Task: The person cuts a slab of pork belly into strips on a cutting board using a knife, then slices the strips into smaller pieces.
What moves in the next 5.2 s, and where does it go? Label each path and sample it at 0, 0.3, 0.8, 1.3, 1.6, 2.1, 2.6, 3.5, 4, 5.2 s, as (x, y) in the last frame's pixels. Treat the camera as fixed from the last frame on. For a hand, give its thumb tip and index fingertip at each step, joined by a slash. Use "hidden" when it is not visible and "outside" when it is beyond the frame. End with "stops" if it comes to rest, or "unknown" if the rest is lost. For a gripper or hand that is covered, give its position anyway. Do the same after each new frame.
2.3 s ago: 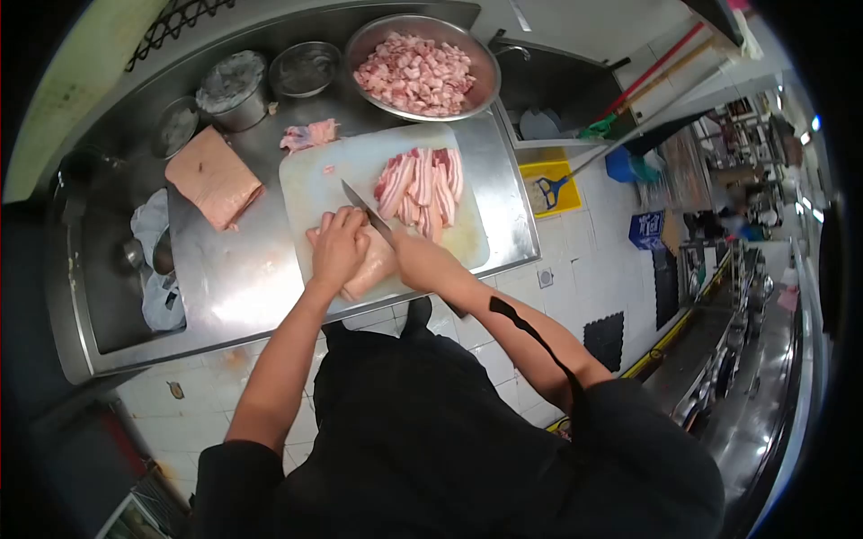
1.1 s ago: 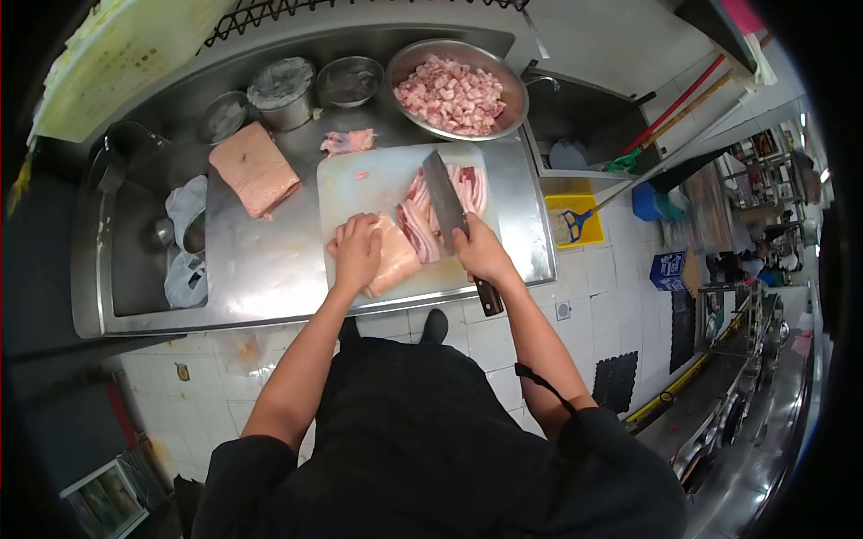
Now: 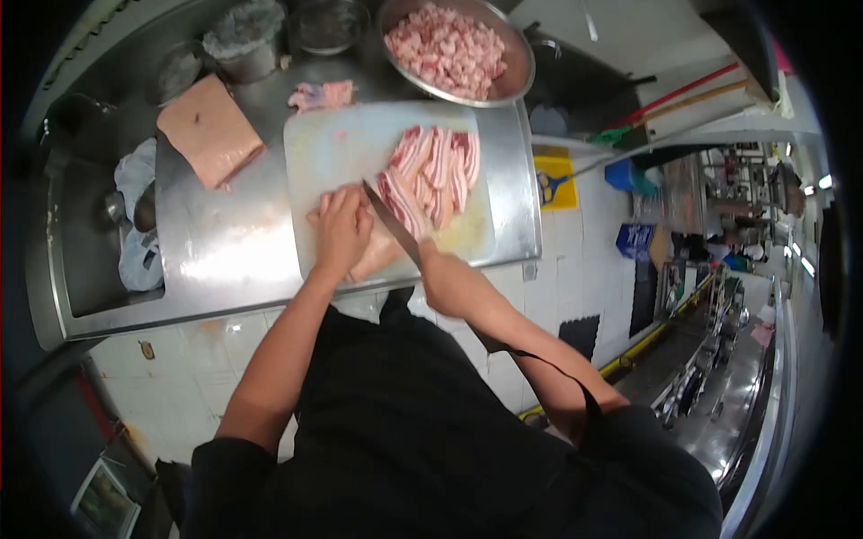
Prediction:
cleaver with dark handle: (399, 230) (406, 247) (375, 196) (445, 201) (432, 197) (456, 189) (390, 224) (360, 195) (371, 216) (452, 180)
pork belly slab: (369, 244) (368, 240) (366, 238) (362, 235) (362, 235) (364, 234) (364, 241) (357, 241) (362, 244) (354, 230)
left hand: (358, 208)/(360, 196) (355, 210)/(358, 199) (364, 203)/(365, 193) (351, 199)/(348, 188) (352, 202)/(350, 190) (354, 202)/(352, 193) (356, 200)/(354, 190) (347, 199)/(345, 189) (349, 203)/(349, 194) (338, 208)/(328, 193)
right hand: (427, 275)/(423, 253) (438, 285)/(434, 267) (396, 240)/(397, 219) (451, 209)/(441, 206) (440, 207)/(435, 206) (455, 196)/(453, 201) (423, 272)/(426, 257) (399, 237)/(395, 220) (410, 268)/(405, 250) (459, 198)/(452, 187)

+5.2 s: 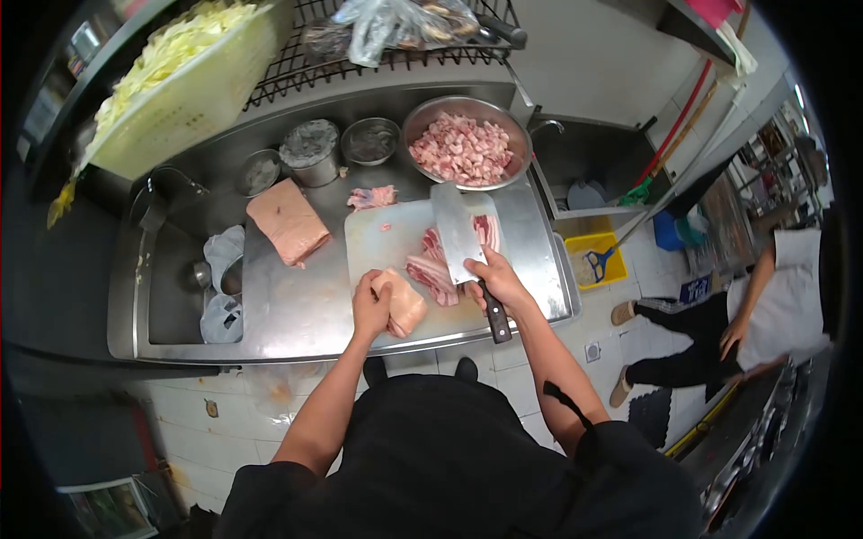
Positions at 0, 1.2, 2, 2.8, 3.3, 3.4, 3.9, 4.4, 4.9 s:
cleaver with dark handle: (460, 247) (413, 289) (394, 275) (422, 306) (444, 263) (447, 250) (400, 290) (404, 288) (413, 294)
right hand: (465, 259)/(463, 253) (436, 306)/(437, 300) (428, 303)/(422, 289) (452, 337)/(443, 322) (450, 288)/(451, 272) (453, 277)/(451, 266) (433, 320)/(432, 305) (431, 316)/(430, 305) (441, 313)/(439, 302)

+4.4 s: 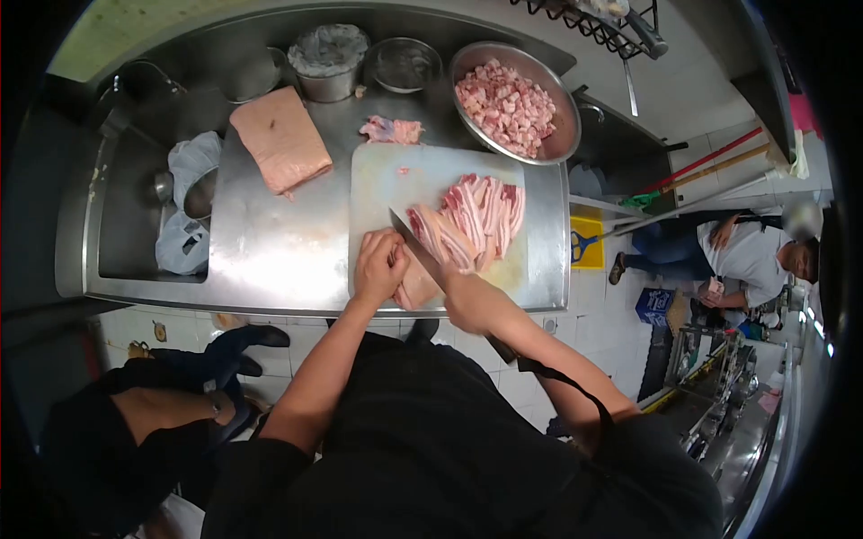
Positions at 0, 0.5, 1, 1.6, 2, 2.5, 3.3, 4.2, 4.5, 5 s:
cleaver with dark handle: (423, 255) (434, 264) (430, 260) (448, 289) (425, 259) (434, 280) (395, 241) (494, 238) (490, 246) (503, 237)
pork belly slab: (411, 278) (417, 278) (411, 275) (412, 274) (408, 273) (411, 275) (396, 260) (399, 273) stops
left hand: (398, 246)/(398, 237) (400, 246)/(401, 237) (397, 241)/(398, 234) (416, 276)/(417, 264) (410, 273)/(413, 262) (414, 273)/(416, 265) (407, 262)/(407, 258) (376, 256)/(394, 242) (379, 248)/(396, 240) (388, 245)/(383, 230)
right hand: (452, 294)/(449, 279) (464, 294)/(460, 279) (453, 296)/(457, 284) (481, 337)/(477, 321) (453, 301)/(453, 289) (468, 320)/(462, 305) (427, 282)/(421, 260) (498, 259)/(497, 247) (493, 261)/(492, 256) (511, 246)/(507, 253)

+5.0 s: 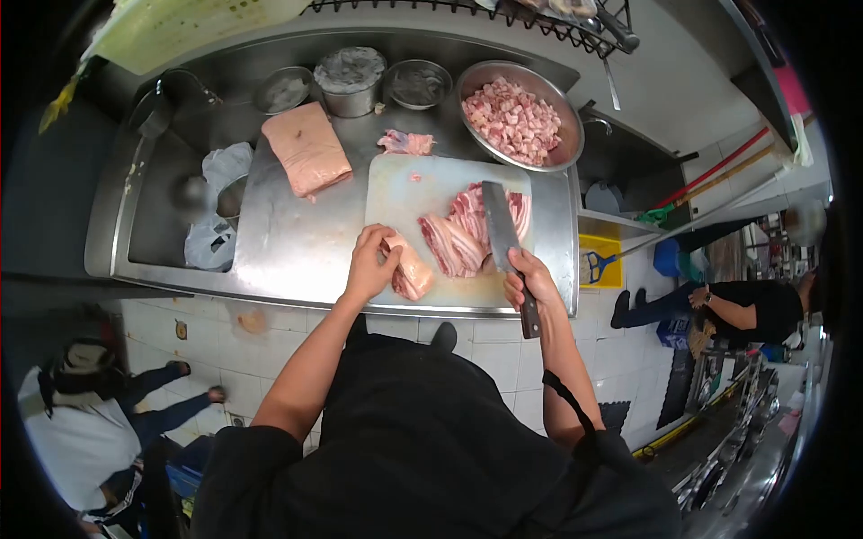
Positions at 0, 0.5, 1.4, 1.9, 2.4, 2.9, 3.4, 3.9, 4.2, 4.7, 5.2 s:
cleaver with dark handle: (504, 237) (514, 237) (415, 254) (396, 228) (488, 248) (469, 258) (420, 243) (417, 247) (413, 254) (416, 238) (427, 252)
pork belly slab: (407, 268) (407, 267) (406, 271) (406, 270) (415, 269) (416, 266) (414, 264) (414, 263) (414, 263) (423, 258) (427, 270)
left hand: (397, 243)/(393, 229) (394, 249)/(386, 236) (394, 247)/(390, 236) (397, 246)/(394, 236) (411, 286)/(433, 266) (415, 244)/(387, 231) (401, 246)/(396, 231) (404, 243)/(400, 228) (407, 243)/(404, 229) (416, 250)/(413, 235) (423, 254)/(422, 237)
right hand: (511, 245)/(508, 253) (519, 246)/(516, 258) (449, 288)/(452, 280) (427, 270)/(428, 260) (501, 275)/(505, 270) (487, 290)/(491, 284) (446, 287)/(451, 276) (436, 292)/(445, 284) (434, 303)/(440, 296) (427, 279)/(435, 275) (435, 293)/(443, 287)

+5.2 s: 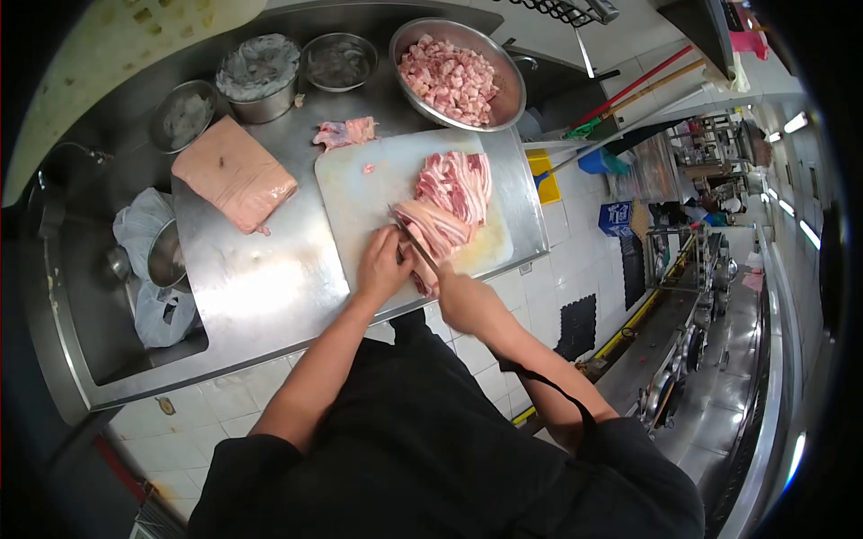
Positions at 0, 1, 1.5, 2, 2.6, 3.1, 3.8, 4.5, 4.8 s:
cleaver with dark handle: (419, 248) (419, 239) (433, 259) (434, 259) (432, 262) (419, 242) (406, 235) (400, 222) (467, 226)
pork belly slab: (419, 263) (424, 268) (436, 273) (436, 270) (438, 270) (434, 266) (421, 264) (415, 263) (428, 256)
left hand: (408, 247)/(402, 231) (406, 250)/(403, 239) (419, 275)/(425, 258) (415, 271)/(424, 255) (413, 270)/(419, 255) (407, 273)/(414, 258) (395, 257)/(408, 247) (389, 256)/(403, 248) (369, 163)/(378, 149)
right hand: (445, 287)/(448, 277) (440, 275)/(446, 266) (458, 297)/(459, 285) (466, 301)/(463, 288) (457, 306)/(460, 297) (435, 282)/(440, 273) (433, 278)/(431, 266) (416, 260)/(420, 248) (469, 262)/(465, 251)

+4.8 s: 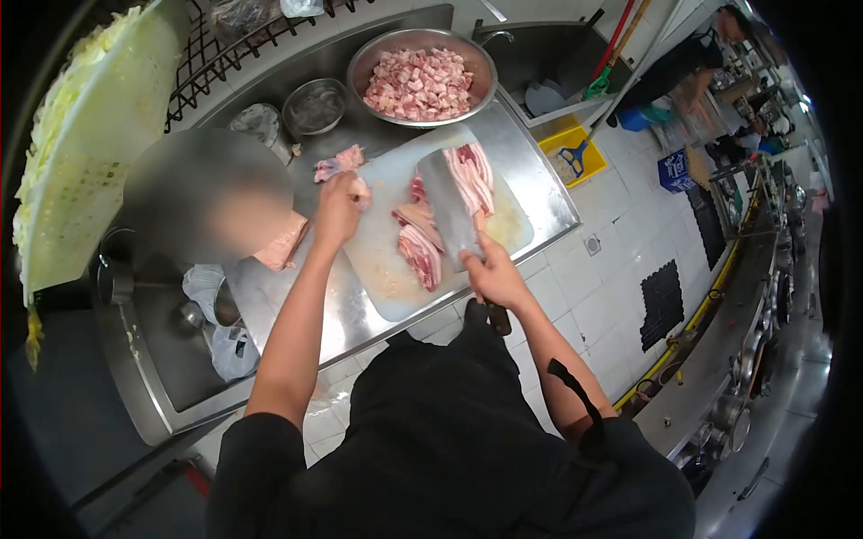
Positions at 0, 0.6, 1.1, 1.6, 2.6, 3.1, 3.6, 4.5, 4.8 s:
cleaver with dark handle: (452, 218) (458, 229) (441, 238) (447, 273) (425, 247) (413, 253) (403, 234) (414, 240) (431, 253)
pork belly slab: (419, 257) (426, 256) (410, 270) (405, 269) (409, 267) (412, 271) (413, 265) (426, 265) (431, 267)
left hand: (350, 187)/(355, 173) (406, 250)/(397, 221) (374, 267)/(379, 255) (377, 258)/(378, 246) (386, 258)/(387, 246) (389, 259)/(398, 244) (398, 257)/(407, 243) (407, 256)/(414, 244) (414, 258)/(420, 246)
right hand: (461, 254)/(460, 243) (484, 253)/(484, 245) (475, 265)/(473, 254) (485, 295)/(484, 287) (454, 277)/(456, 267) (439, 289)/(444, 281) (423, 283)/(430, 270) (440, 289)/(444, 283) (459, 293)/(462, 286)

